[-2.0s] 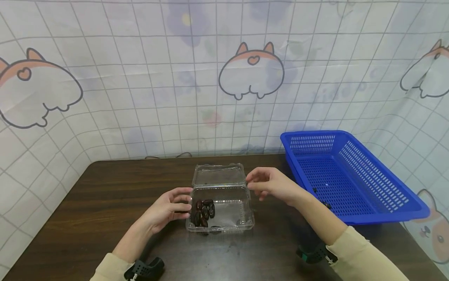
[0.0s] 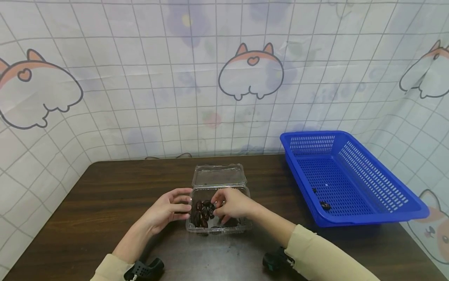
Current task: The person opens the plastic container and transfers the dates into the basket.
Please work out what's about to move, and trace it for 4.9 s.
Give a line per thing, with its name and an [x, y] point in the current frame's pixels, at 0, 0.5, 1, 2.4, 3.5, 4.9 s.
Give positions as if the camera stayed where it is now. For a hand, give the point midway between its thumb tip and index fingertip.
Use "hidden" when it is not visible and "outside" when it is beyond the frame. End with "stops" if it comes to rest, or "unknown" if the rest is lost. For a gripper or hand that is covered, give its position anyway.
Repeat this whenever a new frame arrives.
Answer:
dark brown date: [211, 210] [212, 210] [211, 211] [211, 209] [237, 191] [277, 180]
right hand: [213, 206] [212, 209] [211, 211] [210, 207] [235, 187] [273, 177]

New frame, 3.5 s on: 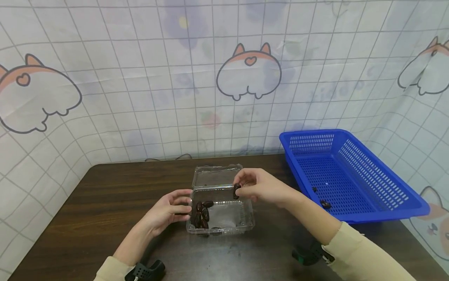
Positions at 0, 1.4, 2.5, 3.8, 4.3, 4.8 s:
dark brown date: [236, 191] [276, 179] [306, 174] [322, 180] [323, 198] [323, 198]
right hand: [234, 188] [273, 176] [302, 172] [318, 177] [314, 174] [300, 170]

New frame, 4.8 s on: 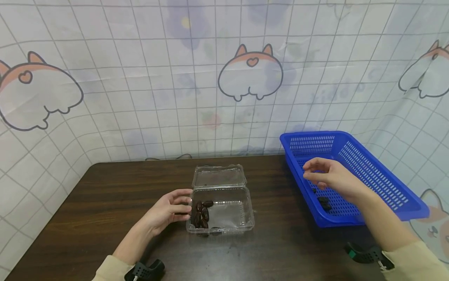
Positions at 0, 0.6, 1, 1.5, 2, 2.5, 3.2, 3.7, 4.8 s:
right hand: [300, 171] [281, 171] [267, 175] [250, 184] [236, 191] [226, 195] [215, 202] [210, 206] [206, 210]

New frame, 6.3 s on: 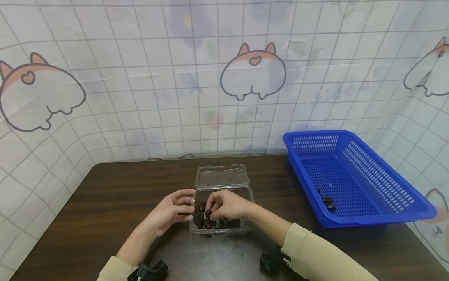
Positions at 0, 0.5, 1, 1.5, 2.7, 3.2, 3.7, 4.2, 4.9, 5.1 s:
dark brown date: [209, 215] [211, 208] [219, 201] [227, 195] [264, 178] [281, 174] [301, 169] [322, 171] [327, 179] [327, 180]
right hand: [210, 211] [212, 205] [218, 196] [226, 190] [262, 176] [278, 169] [298, 164] [317, 167] [323, 174] [323, 175]

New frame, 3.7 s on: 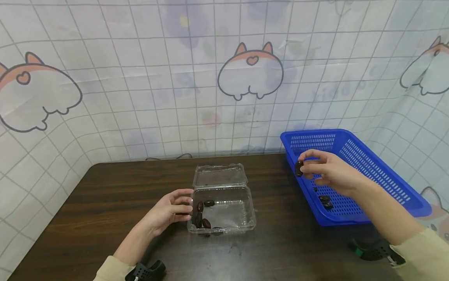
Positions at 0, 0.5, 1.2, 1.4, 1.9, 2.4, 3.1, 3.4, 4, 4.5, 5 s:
dark brown date: [299, 169] [319, 170] [325, 178] [324, 179] [322, 184] hidden hidden hidden hidden hidden hidden
right hand: [296, 164] [314, 166] [320, 173] [321, 174] [321, 177] [316, 176] [295, 173] [286, 175] [266, 178] [248, 186] [235, 190]

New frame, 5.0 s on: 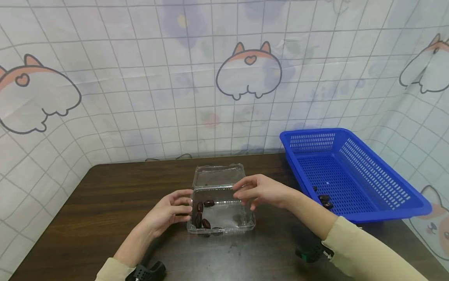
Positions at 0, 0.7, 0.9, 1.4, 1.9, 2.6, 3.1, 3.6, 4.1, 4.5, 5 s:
dark brown date: [208, 204] [208, 204] [208, 204] [208, 204] [208, 206] [205, 208] [205, 210] [205, 212] [206, 214] [207, 213] [211, 207]
right hand: [234, 190] [221, 198] [218, 200] [214, 202] [211, 203] [209, 208] [208, 208] [206, 211] [206, 214] [207, 212] [210, 204]

